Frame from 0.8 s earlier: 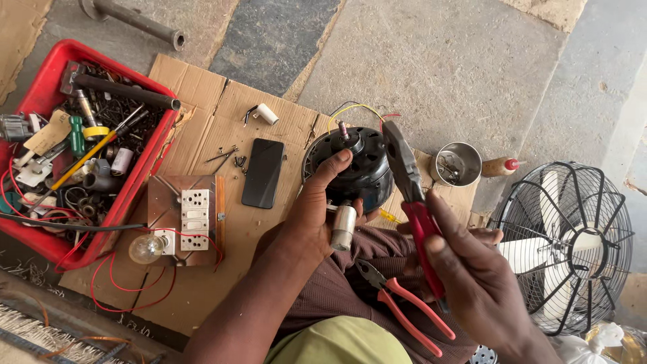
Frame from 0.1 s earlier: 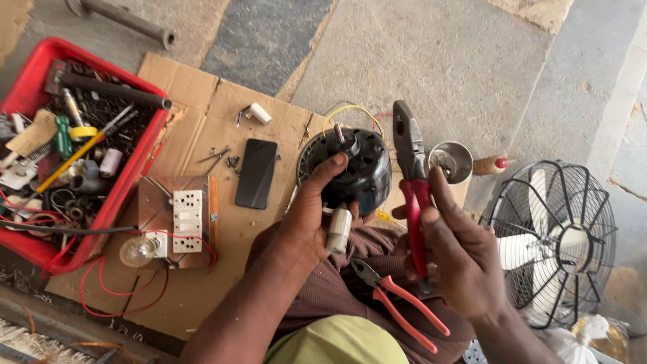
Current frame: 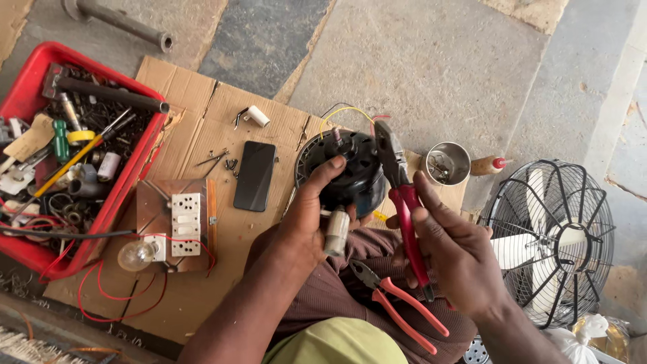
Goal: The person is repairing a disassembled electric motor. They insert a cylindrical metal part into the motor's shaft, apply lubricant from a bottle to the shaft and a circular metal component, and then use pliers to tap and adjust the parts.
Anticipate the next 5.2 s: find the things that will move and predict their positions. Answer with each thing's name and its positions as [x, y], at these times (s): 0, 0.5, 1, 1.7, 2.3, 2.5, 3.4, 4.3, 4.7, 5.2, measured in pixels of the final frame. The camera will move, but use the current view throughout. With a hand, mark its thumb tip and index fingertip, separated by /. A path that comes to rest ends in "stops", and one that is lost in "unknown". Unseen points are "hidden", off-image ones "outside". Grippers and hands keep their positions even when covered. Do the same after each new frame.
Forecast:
black electric motor with wires: [349, 176] [347, 176] [351, 196] [352, 190] [351, 191] [351, 189] [349, 189] [348, 190] [348, 192] [342, 194]
large pliers with dark red handles: [403, 194] [415, 192] [440, 243] [393, 269] [384, 263] [392, 266] [381, 274] [377, 262] [380, 265] [385, 264]
left hand: [339, 162]/[358, 168] [343, 172]/[355, 176] [351, 236]/[329, 159] [350, 231]/[335, 156] [351, 229]/[336, 155] [351, 228]/[336, 154] [347, 228]/[334, 154] [347, 229]/[334, 153] [346, 230]/[334, 155] [335, 225]/[330, 162]
right hand: [421, 221]/[419, 181] [442, 220]/[438, 186] [442, 273]/[425, 250] [355, 290]/[366, 277] [353, 285]/[363, 273] [356, 285]/[371, 266] [340, 301]/[356, 285] [344, 289]/[353, 283] [350, 282]/[355, 282] [356, 281]/[357, 274]

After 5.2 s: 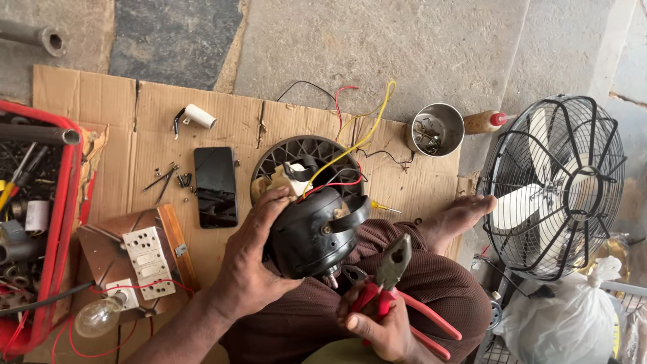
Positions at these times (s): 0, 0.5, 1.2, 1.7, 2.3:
black electric motor with wires: [310, 233] [316, 227] [322, 212] [303, 219] [301, 222]
large pliers with dark red handles: [380, 288] [365, 277] [429, 265] [435, 260] [375, 245]
left hand: [311, 267]/[284, 199] [320, 267]/[284, 192] [310, 257]/[318, 188] [266, 228]/[289, 200] [273, 219]/[301, 201]
right hand: [349, 322]/[351, 302] [340, 311]/[343, 309] [413, 304]/[397, 283] [425, 312]/[426, 252] [390, 280]/[373, 215]

